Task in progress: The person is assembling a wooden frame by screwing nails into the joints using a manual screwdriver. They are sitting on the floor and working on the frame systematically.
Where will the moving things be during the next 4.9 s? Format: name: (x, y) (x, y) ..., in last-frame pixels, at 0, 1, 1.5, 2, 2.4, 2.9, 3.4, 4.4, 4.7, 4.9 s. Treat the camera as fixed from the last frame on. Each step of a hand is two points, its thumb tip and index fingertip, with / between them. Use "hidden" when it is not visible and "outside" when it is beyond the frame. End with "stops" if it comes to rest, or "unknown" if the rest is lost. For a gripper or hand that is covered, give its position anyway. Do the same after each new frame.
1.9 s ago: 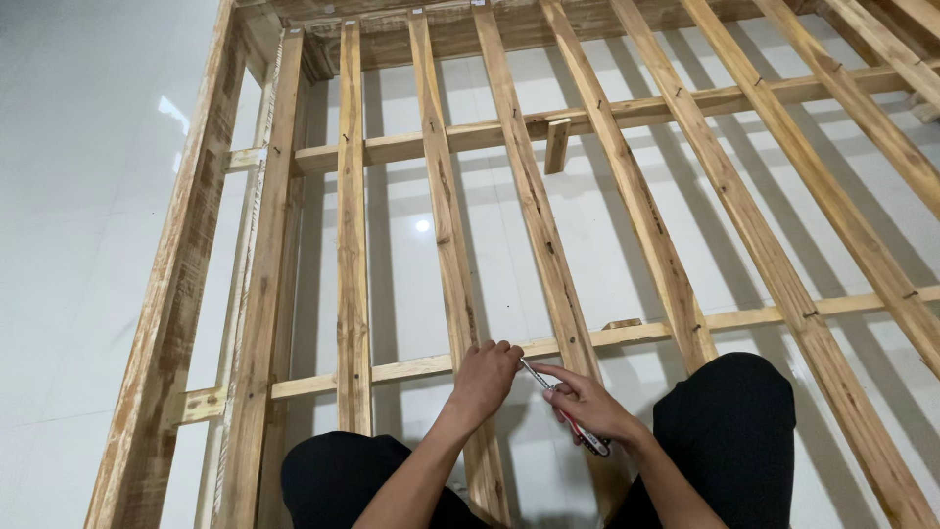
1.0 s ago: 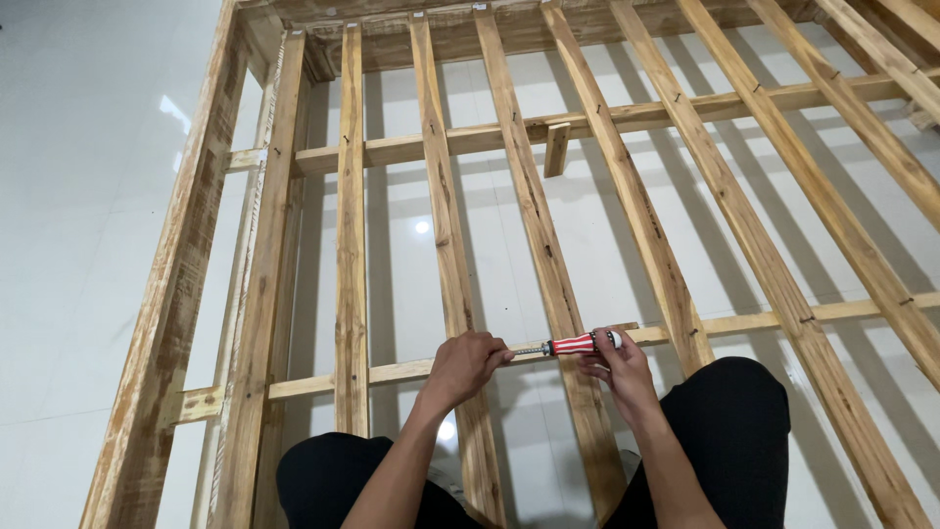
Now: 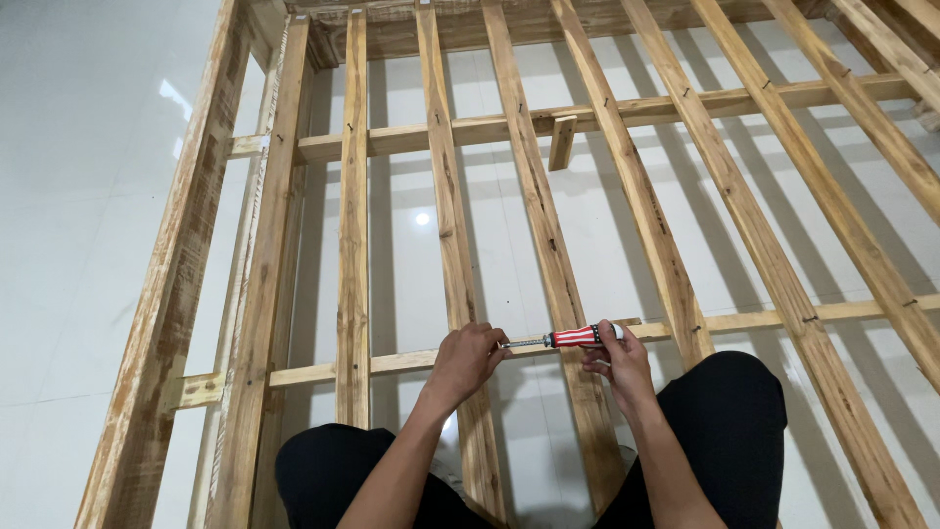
red, white and black screwdriver: (558, 339) (483, 330) (476, 329) (473, 330) (465, 326) (452, 329) (454, 337) stops
left hand: (505, 352)/(504, 348) (448, 392)/(461, 365) (444, 389)/(461, 365) (444, 395)/(462, 367) (439, 364)/(445, 345) (451, 350)/(452, 317) (462, 352)/(463, 342) stops
right hand: (601, 321)/(597, 331) (482, 324)/(490, 300) (469, 333)/(474, 309) (464, 339)/(466, 315) (451, 333)/(465, 312) (445, 332)/(460, 324) (455, 337)/(468, 331) (447, 344)/(449, 321) (454, 303)/(450, 322) (458, 298)/(455, 328)

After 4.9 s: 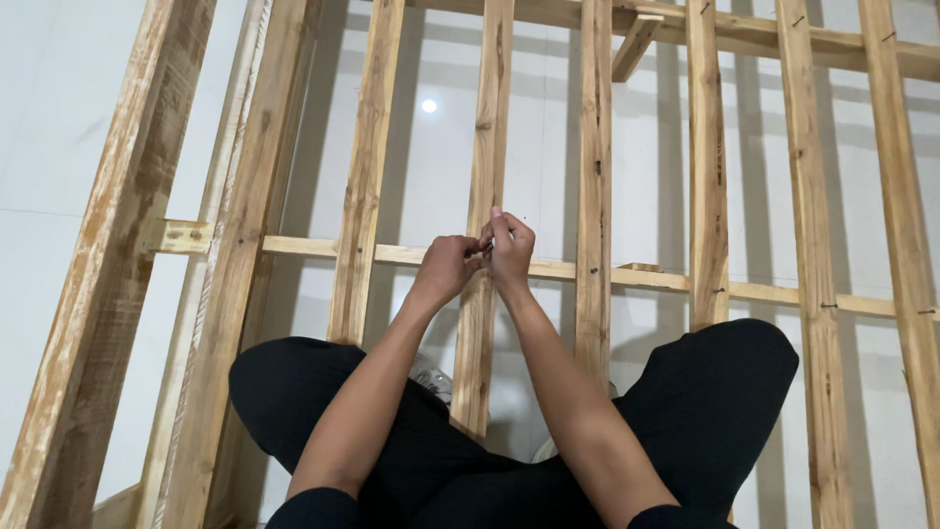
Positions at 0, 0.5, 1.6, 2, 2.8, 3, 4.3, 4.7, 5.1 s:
left hand: (484, 266)/(484, 256) (433, 273)/(435, 274) (442, 301)/(439, 289) (443, 302)/(437, 280) (435, 298)/(424, 277) (441, 292)/(431, 268) stops
right hand: (496, 204)/(486, 237) (486, 210)/(490, 240) (529, 213)/(509, 237) (476, 218)/(493, 231) (499, 214)/(504, 228) (512, 207)/(500, 225) (511, 214)/(516, 255) (513, 215)/(505, 225) (480, 215)/(486, 251)

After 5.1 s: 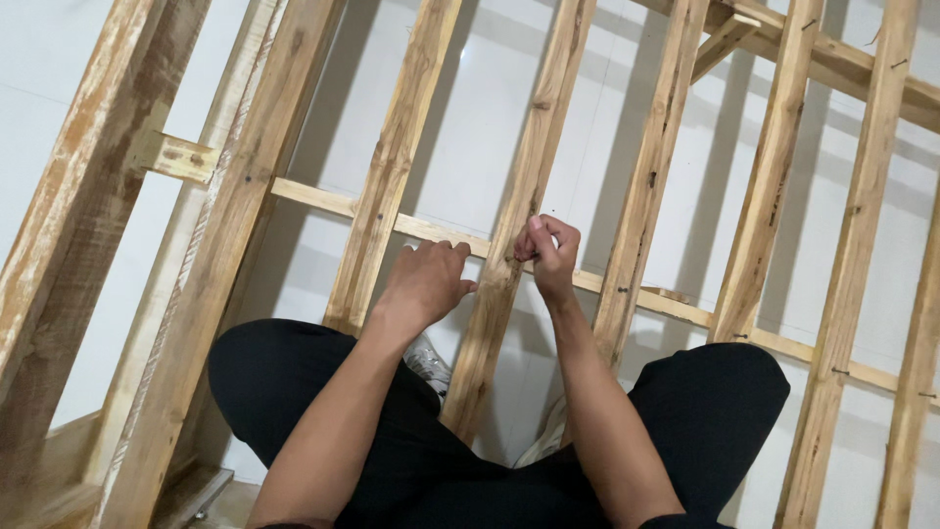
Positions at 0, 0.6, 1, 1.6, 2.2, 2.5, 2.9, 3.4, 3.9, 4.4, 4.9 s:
right hand: (533, 213)/(528, 253) (570, 220)/(549, 236) (542, 223)/(544, 249) (561, 224)/(541, 238) (538, 220)/(541, 250) (547, 225)/(548, 231) (546, 218)/(533, 248) (526, 226)/(532, 246) (566, 226)/(536, 249) (544, 216)/(545, 259) (558, 218)/(541, 229)

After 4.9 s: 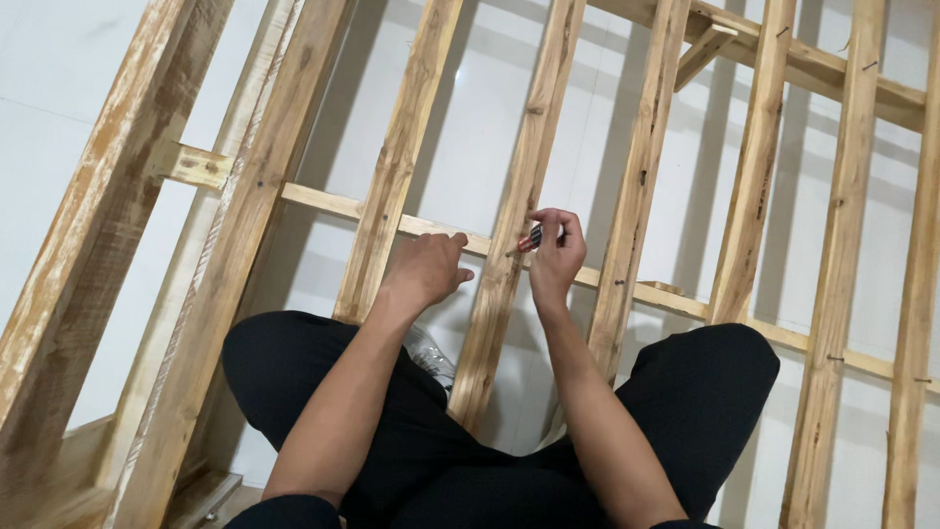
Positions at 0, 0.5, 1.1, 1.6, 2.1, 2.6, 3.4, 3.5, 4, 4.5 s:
right hand: (554, 206)/(538, 218) (544, 195)/(528, 238) (537, 200)/(534, 206) (559, 199)/(535, 231) (528, 197)/(530, 237) (576, 205)/(537, 235) (530, 216)/(527, 226) (533, 208)/(527, 218) (564, 198)/(536, 237) (527, 206)/(531, 252)

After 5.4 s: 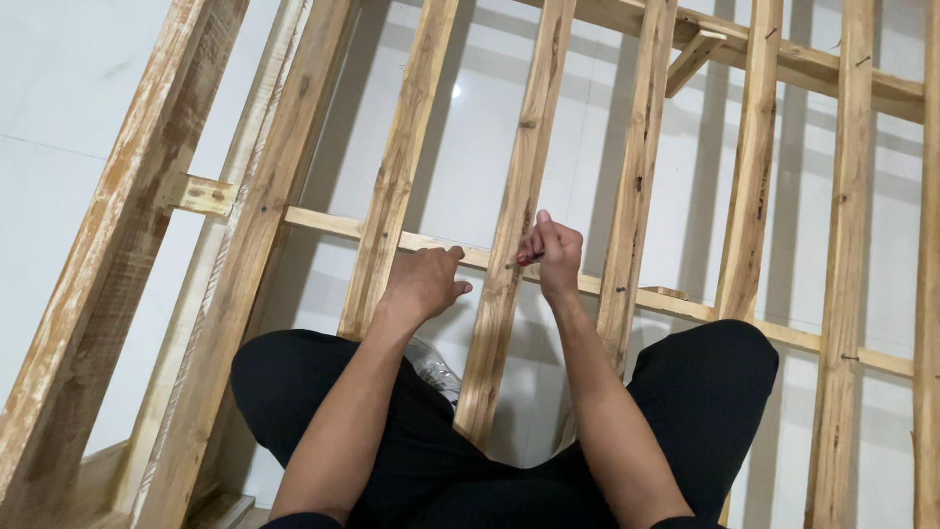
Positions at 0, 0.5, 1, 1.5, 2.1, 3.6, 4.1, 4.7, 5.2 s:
right hand: (545, 210)/(536, 253) (528, 222)/(523, 235) (552, 223)/(530, 246) (520, 218)/(529, 250) (560, 207)/(545, 229) (543, 213)/(543, 225) (554, 208)/(534, 244) (510, 220)/(535, 251) (559, 215)/(537, 232)

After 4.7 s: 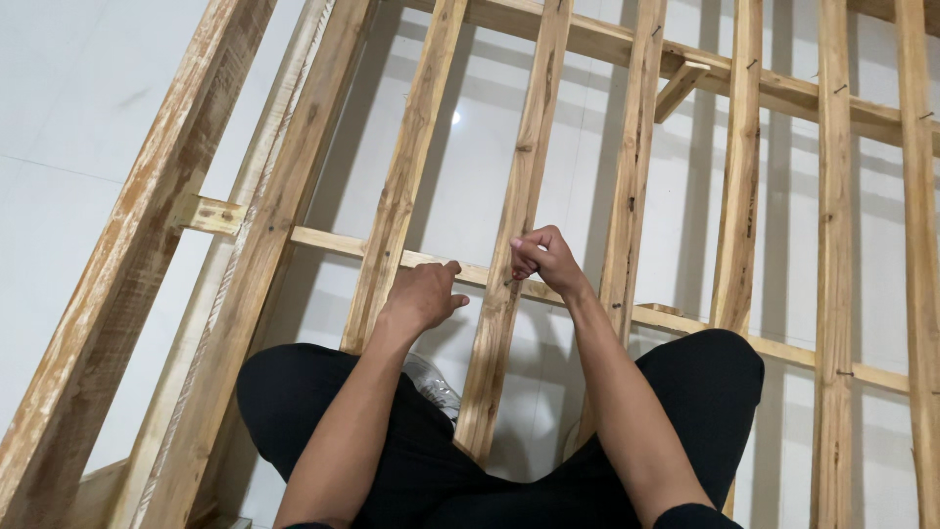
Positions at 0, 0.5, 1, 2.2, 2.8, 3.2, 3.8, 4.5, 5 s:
left hand: (461, 300)/(453, 276) (461, 300)/(453, 276) (460, 301)/(453, 276) (459, 301)/(453, 276) (460, 300)/(453, 275) (460, 301)/(453, 277) (464, 301)/(457, 275) (513, 290)/(517, 252) (513, 295)/(514, 280)
right hand: (508, 237)/(533, 267) (555, 231)/(535, 248) (537, 226)/(523, 259) (546, 235)/(532, 248) (512, 236)/(518, 266) (534, 226)/(536, 243) (510, 236)/(517, 269) (528, 237)/(523, 242) (525, 230)/(520, 266)

